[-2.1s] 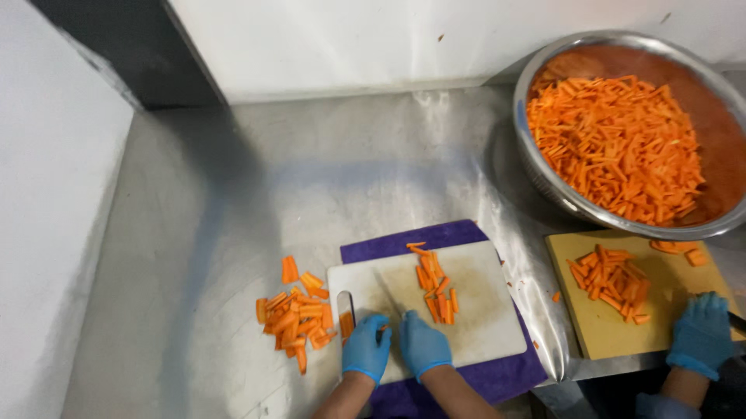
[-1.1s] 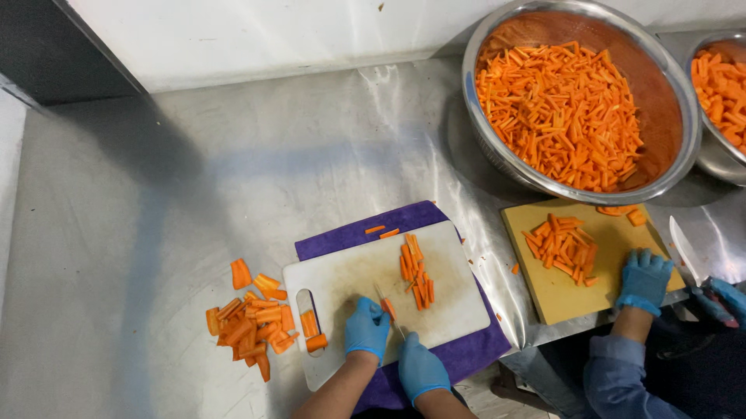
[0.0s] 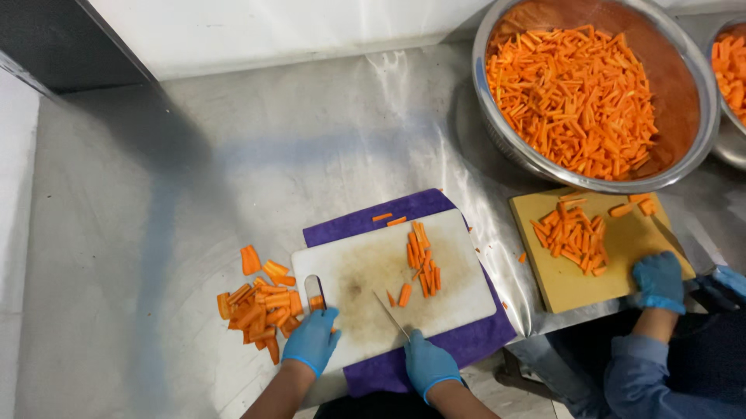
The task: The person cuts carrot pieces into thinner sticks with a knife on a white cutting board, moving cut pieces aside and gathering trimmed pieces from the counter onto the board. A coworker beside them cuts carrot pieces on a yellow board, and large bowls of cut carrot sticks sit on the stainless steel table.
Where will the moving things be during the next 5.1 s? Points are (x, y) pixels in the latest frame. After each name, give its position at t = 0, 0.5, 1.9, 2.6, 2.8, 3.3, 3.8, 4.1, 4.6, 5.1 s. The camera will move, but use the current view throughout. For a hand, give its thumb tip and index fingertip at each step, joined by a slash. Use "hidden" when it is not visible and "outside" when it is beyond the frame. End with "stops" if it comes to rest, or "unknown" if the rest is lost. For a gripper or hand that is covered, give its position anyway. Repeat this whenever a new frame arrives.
kitchen knife: (392, 315) (415, 301) (397, 307) (419, 293) (416, 296) (410, 301) (406, 308) (406, 302) (401, 301) (414, 297)
carrot piece: (332, 331) (394, 296) (395, 299) (418, 281) (417, 280) (417, 280) (417, 280) (417, 280) hidden hidden
carrot piece: (316, 303) (316, 303) (316, 303) (316, 303) (319, 304) (397, 299) (400, 300) (399, 300) (395, 301) (414, 289)
left hand: (340, 326)/(338, 309) (400, 298)/(394, 282) (390, 297)/(385, 286) (314, 313)/(308, 287) (322, 318)/(311, 292) (406, 307)/(392, 285) (396, 296)/(390, 297) (397, 296)/(391, 294) (392, 293)/(384, 296) (307, 306)/(297, 275)
right hand: (408, 330)/(417, 327) (420, 326)/(430, 328) (414, 332)/(418, 329) (425, 317)/(435, 319) (421, 320)/(431, 321) (416, 325)/(424, 323) (414, 331)/(422, 328) (413, 330)/(421, 326) (416, 324)/(420, 322) (416, 314)/(424, 304)

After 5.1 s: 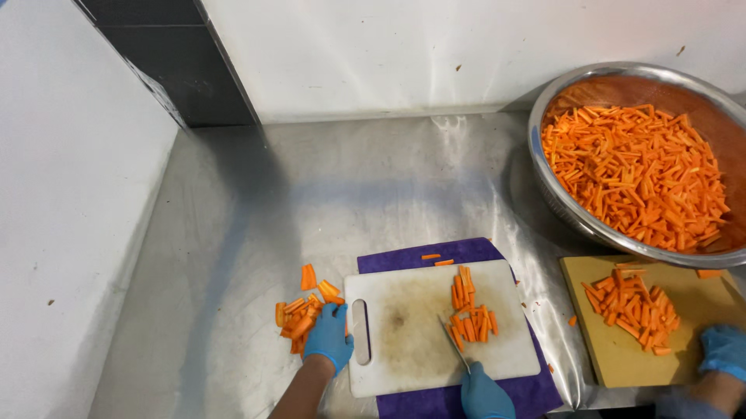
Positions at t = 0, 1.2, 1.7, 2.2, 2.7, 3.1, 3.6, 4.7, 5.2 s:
kitchen knife: (455, 346) (455, 355) (448, 358) (452, 361) (465, 352) (460, 353) (451, 363) (449, 355) (465, 352)
carrot piece: hidden hidden hidden hidden (330, 326) (439, 351) (443, 356) (443, 353) (463, 340)
left hand: (350, 336)/(345, 304) (441, 338)/(435, 337) (446, 344)/(438, 340) (347, 321)/(343, 303) (340, 332)/(331, 318) (446, 346)/(444, 338) (442, 344)/(440, 346) (332, 323)/(333, 294) (313, 311)/(307, 295)
right hand: (455, 364)/(464, 355) (459, 378)/(469, 380) (453, 378)/(461, 380) (460, 386)/(469, 380) (469, 377)/(479, 378) (463, 380)/(471, 380) (472, 384)/(479, 388) (454, 385)/(463, 387) (471, 376)/(481, 376)

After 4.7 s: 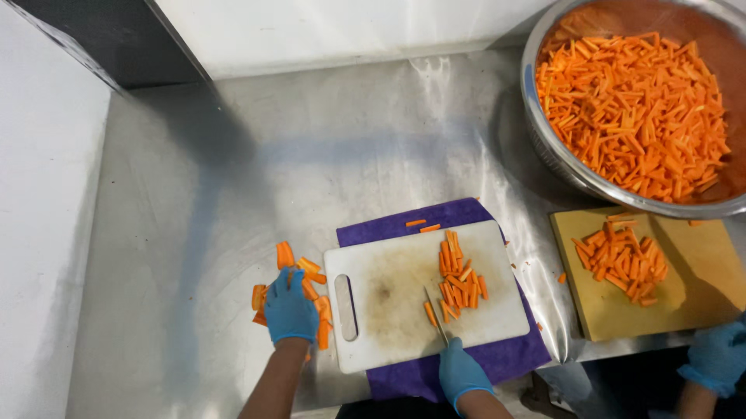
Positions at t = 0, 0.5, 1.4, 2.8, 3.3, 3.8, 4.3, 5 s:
kitchen knife: (436, 315) (452, 311) (438, 333) (436, 330) (423, 341) (443, 328) (449, 326) (439, 322)
carrot piece: (430, 313) (450, 299) hidden hidden hidden hidden hidden hidden
carrot piece: hidden (278, 289) (436, 327) (435, 325) (448, 322) stops
wide carrot slab: (284, 255) (284, 255) (284, 255) (284, 255) (284, 255) (283, 247) (428, 319) (432, 318)
left hand: (314, 295)/(312, 266) (292, 284)/(285, 268) (429, 319)/(426, 314) (436, 321)/(428, 322) (338, 275)/(331, 270) (295, 245)/(280, 238) (429, 312)/(424, 316) (432, 313)/(423, 314)
right hand: (442, 344)/(451, 344) (458, 334)/(468, 333) (444, 364)/(455, 364) (446, 358)/(454, 358) (440, 364)/(448, 355) (457, 350)/(466, 347) (453, 351)/(462, 347) (450, 352)/(460, 348)

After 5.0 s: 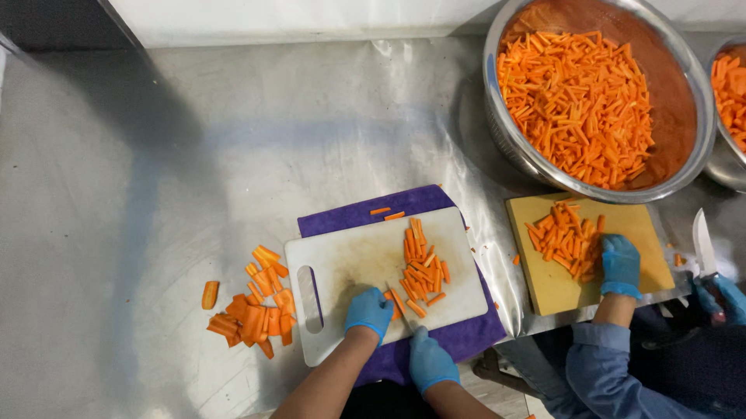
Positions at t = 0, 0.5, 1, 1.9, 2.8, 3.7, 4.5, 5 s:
kitchen knife: (400, 307) (396, 306) (392, 308) (394, 313) (375, 323) (388, 309) stops
carrot piece: hidden hidden hidden hidden (256, 268) (381, 300) stops
left hand: (394, 298)/(384, 300) (392, 298)/(386, 299) (385, 304)/(383, 307) (385, 306)/(385, 301) (273, 265)/(253, 255) (375, 293)/(370, 286) (373, 290)/(376, 284) (274, 255)/(284, 231)
right hand: (411, 336)/(420, 331) (406, 339)/(415, 337) (399, 343)/(408, 339) (402, 344)/(411, 341) (396, 344)/(403, 336) (398, 336)/(407, 335) (400, 332)/(410, 331) (396, 326)/(407, 323)

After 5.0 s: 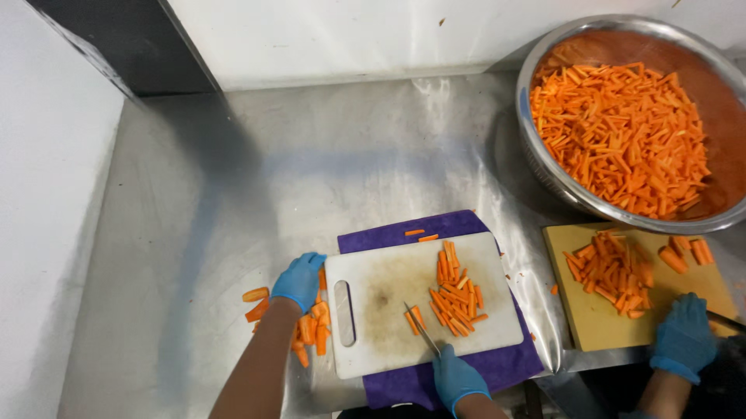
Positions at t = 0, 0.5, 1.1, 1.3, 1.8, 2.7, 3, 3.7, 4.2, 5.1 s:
kitchen knife: (422, 329) (444, 325) (434, 329) (435, 330) (436, 331) (429, 340) (430, 330) (431, 327) (423, 330) (425, 331)
yellowish carrot piece: (317, 270) (325, 271) (424, 326) (426, 327) (427, 328) (424, 326) (421, 325) hidden hidden hidden
carrot piece: hidden hidden hidden hidden hidden hidden (320, 293) (377, 315) (416, 329) (420, 326)
left hand: (316, 273)/(326, 251) (344, 272)/(346, 264) (425, 324)/(415, 315) (419, 319)/(415, 313) (420, 318)/(417, 313) (419, 322)/(415, 313) (333, 284)/(319, 275) (404, 304)/(400, 306) (413, 315)/(410, 318) (416, 317)/(413, 318)
right hand: (430, 352)/(441, 350) (451, 350)/(461, 351) (440, 358)/(451, 359) (441, 358)/(450, 360) (440, 357)/(450, 359) (434, 360)/(443, 361) (433, 355)/(444, 353) (437, 348)/(447, 349) (425, 354)/(436, 356) (430, 355)/(441, 357)

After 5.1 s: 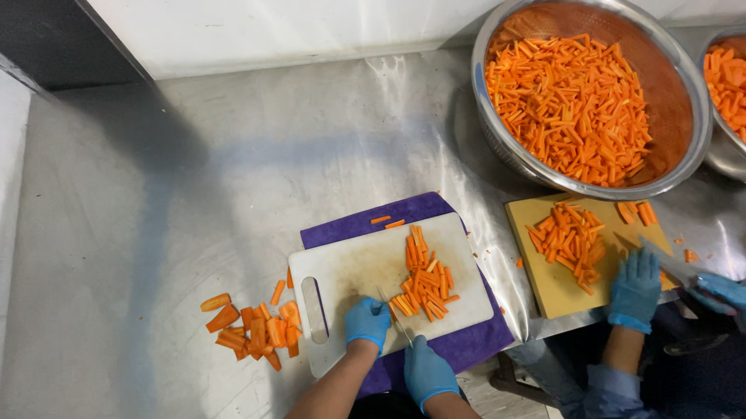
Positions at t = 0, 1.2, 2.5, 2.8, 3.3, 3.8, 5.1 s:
carrot piece: (392, 312) (407, 298) hidden hidden hidden hidden hidden
carrot piece: hidden (327, 284) (384, 307) (380, 313) (381, 308) (378, 309) hidden
left hand: (387, 303)/(384, 305) (333, 283)/(327, 281) (381, 296)/(374, 299) (378, 296)/(375, 297) (376, 297)/(374, 297) (358, 297)/(353, 290) (384, 297)/(378, 300)
right hand: (402, 340)/(414, 341) (411, 324)/(422, 324) (399, 337)/(408, 339) (396, 339)/(408, 339) (400, 342)/(409, 339) (402, 334)/(409, 331) (406, 348)/(414, 344)

